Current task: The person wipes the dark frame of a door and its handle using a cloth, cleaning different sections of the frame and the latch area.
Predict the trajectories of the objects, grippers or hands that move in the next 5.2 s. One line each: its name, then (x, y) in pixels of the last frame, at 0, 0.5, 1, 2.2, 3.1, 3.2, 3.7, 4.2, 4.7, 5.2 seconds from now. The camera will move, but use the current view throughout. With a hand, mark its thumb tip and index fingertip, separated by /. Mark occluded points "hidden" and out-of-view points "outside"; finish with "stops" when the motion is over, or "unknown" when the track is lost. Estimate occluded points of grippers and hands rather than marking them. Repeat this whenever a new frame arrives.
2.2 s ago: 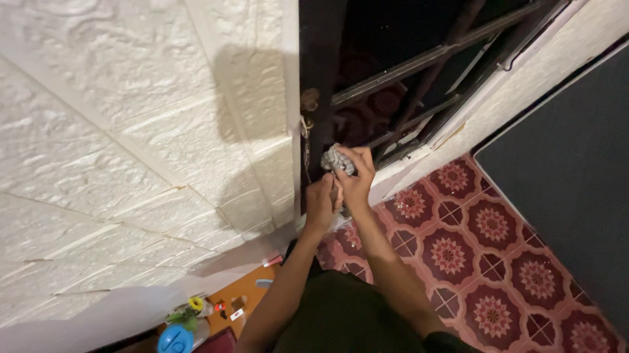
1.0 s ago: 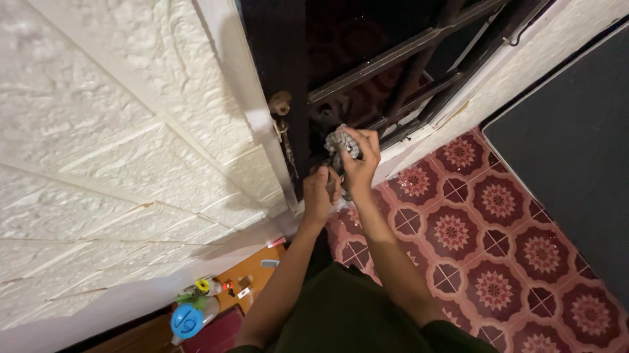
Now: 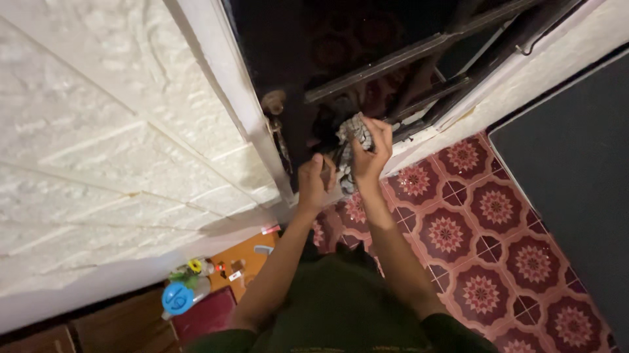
crumpled grey-white checked cloth: (353, 136) (365, 136) (353, 142) (340, 146) (341, 136) (342, 142) (365, 135) (358, 148) (345, 153) (338, 148)
left hand: (316, 154)/(331, 173) (329, 165)/(348, 181) (321, 167)/(340, 180) (308, 166)/(327, 179) (309, 163)/(329, 172) (311, 165)/(331, 172) (333, 182)/(355, 186) (334, 192)/(356, 195) (309, 202)/(332, 200) (308, 197)/(329, 195)
right hand: (354, 135)/(363, 117) (363, 135)/(373, 112) (354, 147)/(359, 130) (343, 151)/(340, 135) (349, 141)/(340, 130) (344, 147)/(334, 139) (362, 136)/(361, 128) (351, 155)/(349, 141) (348, 160)/(336, 150) (338, 150)/(328, 144)

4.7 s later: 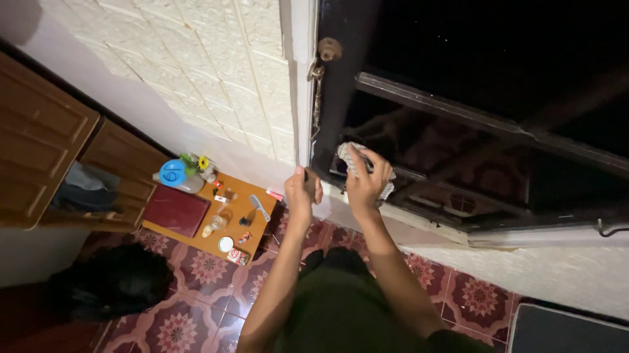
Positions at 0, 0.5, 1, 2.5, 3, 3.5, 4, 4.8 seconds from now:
crumpled grey-white checked cloth: (355, 158) (352, 147) (368, 154) (359, 151) (352, 153) (357, 154) (358, 154) (353, 151)
left hand: (296, 166)/(315, 184) (299, 163)/(317, 180) (301, 162)/(319, 178) (302, 168)/(319, 186) (298, 168)/(314, 186) (308, 164)/(326, 179) (316, 167)/(336, 185) (313, 169)/(332, 184)
right hand: (354, 167)/(349, 147) (352, 151)/(346, 135) (367, 157)/(366, 143) (360, 157)/(359, 141) (349, 156)/(351, 142) (357, 162)/(357, 144) (358, 158)/(358, 145) (356, 156)/(349, 143)

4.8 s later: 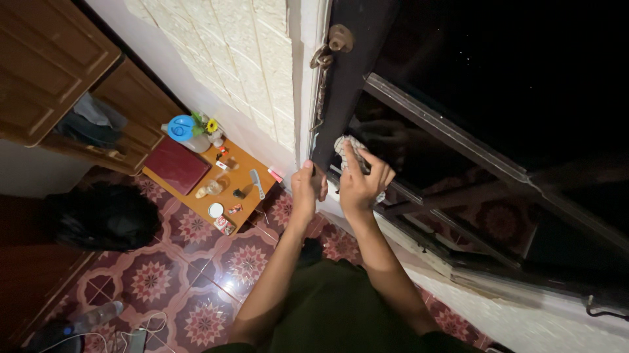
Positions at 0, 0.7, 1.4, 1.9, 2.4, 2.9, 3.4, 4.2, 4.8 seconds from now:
crumpled grey-white checked cloth: (349, 153) (347, 153) (345, 151) (348, 147) (351, 150) (356, 163) (394, 187) (338, 140) (346, 138)
left hand: (305, 161)/(322, 181) (304, 154)/(323, 175) (298, 148)/(314, 172) (296, 147)/(312, 172) (301, 148)/(316, 174) (301, 154)/(313, 182) (326, 166)/(334, 190) (288, 169)/(304, 194) (287, 158)/(302, 183)
right hand: (351, 159)/(346, 143) (349, 161)/(344, 146) (348, 159)/(343, 141) (348, 156)/(346, 137) (354, 159)/(351, 141) (362, 173)/(355, 155) (396, 189)/(401, 175) (344, 145)/(335, 127) (352, 145)/(350, 125)

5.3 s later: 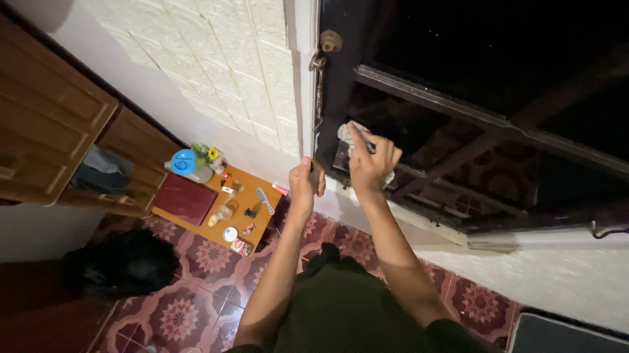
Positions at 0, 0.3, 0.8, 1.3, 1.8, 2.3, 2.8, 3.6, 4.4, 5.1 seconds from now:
crumpled grey-white checked cloth: (354, 138) (368, 129) (351, 130) (354, 146) (359, 142) (381, 157) (379, 143) (367, 123) (365, 111) (377, 112)
left hand: (303, 157)/(319, 175) (302, 159)/(319, 176) (304, 159)/(322, 177) (315, 171)/(333, 187) (318, 180)/(334, 198) (331, 177)/(347, 197) (325, 171)/(341, 190) (314, 155)/(333, 175) (305, 151)/(323, 172) (313, 153)/(330, 168)
right hand: (355, 143)/(350, 126) (370, 136)/(373, 116) (359, 130)/(350, 117) (357, 156)/(351, 139) (363, 151)/(357, 135) (385, 159)/(380, 147) (383, 147)/(378, 134) (371, 127)/(365, 114) (367, 118)/(367, 98) (384, 120)/(384, 102)

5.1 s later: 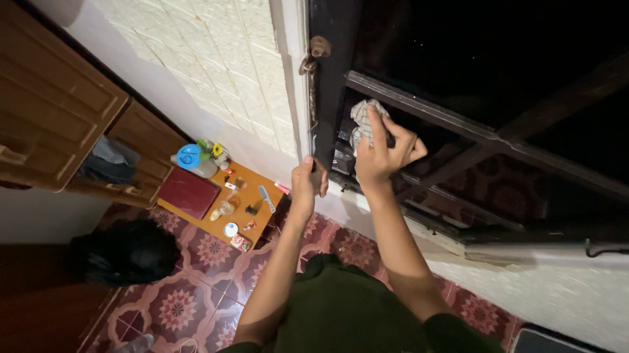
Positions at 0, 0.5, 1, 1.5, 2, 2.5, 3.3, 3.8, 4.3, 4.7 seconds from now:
crumpled grey-white checked cloth: (367, 120) (377, 141) (371, 119) (379, 154) (379, 151) (365, 158) (356, 149) (384, 168) (408, 179) (411, 174)
left hand: (305, 156)/(322, 172) (314, 160)/(329, 182) (312, 158)/(332, 180) (326, 170)/(341, 188) (325, 176)/(340, 195) (319, 175)/(335, 193) (322, 173)/(338, 189) (326, 180)/(342, 197) (342, 184)/(355, 201) (344, 186)/(358, 207)
right hand: (374, 128)/(372, 110) (385, 137)/(392, 125) (377, 126)/(375, 108) (385, 162)/(380, 146) (381, 153)/(379, 142) (372, 159)/(364, 148) (361, 150)/(356, 140) (389, 167)/(383, 158) (414, 182)/(410, 171) (415, 179)/(412, 166)

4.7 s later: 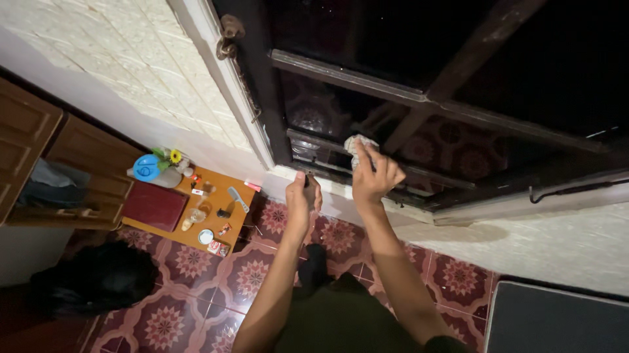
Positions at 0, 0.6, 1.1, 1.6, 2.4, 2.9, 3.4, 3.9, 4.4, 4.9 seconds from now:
crumpled grey-white checked cloth: (360, 149) (369, 150) (371, 157) (375, 152) (366, 156) (372, 152) (369, 154) (371, 147) (371, 150) (365, 154)
left hand: (297, 171)/(315, 190) (301, 176)/(321, 199) (314, 179)/(335, 198) (312, 180)/(333, 195) (313, 168)/(332, 186) (314, 168)/(333, 188) (315, 171)/(334, 189) (320, 176)/(336, 195) (312, 171)/(328, 186) (315, 173)/(331, 189)
right hand: (365, 154)/(359, 141) (374, 148)/(370, 138) (376, 158)/(370, 148) (384, 150)/(377, 141) (374, 157)/(367, 147) (380, 150)/(375, 141) (377, 151)/(371, 144) (380, 146)/(375, 138) (380, 150)/(374, 139) (373, 152)/(366, 143)

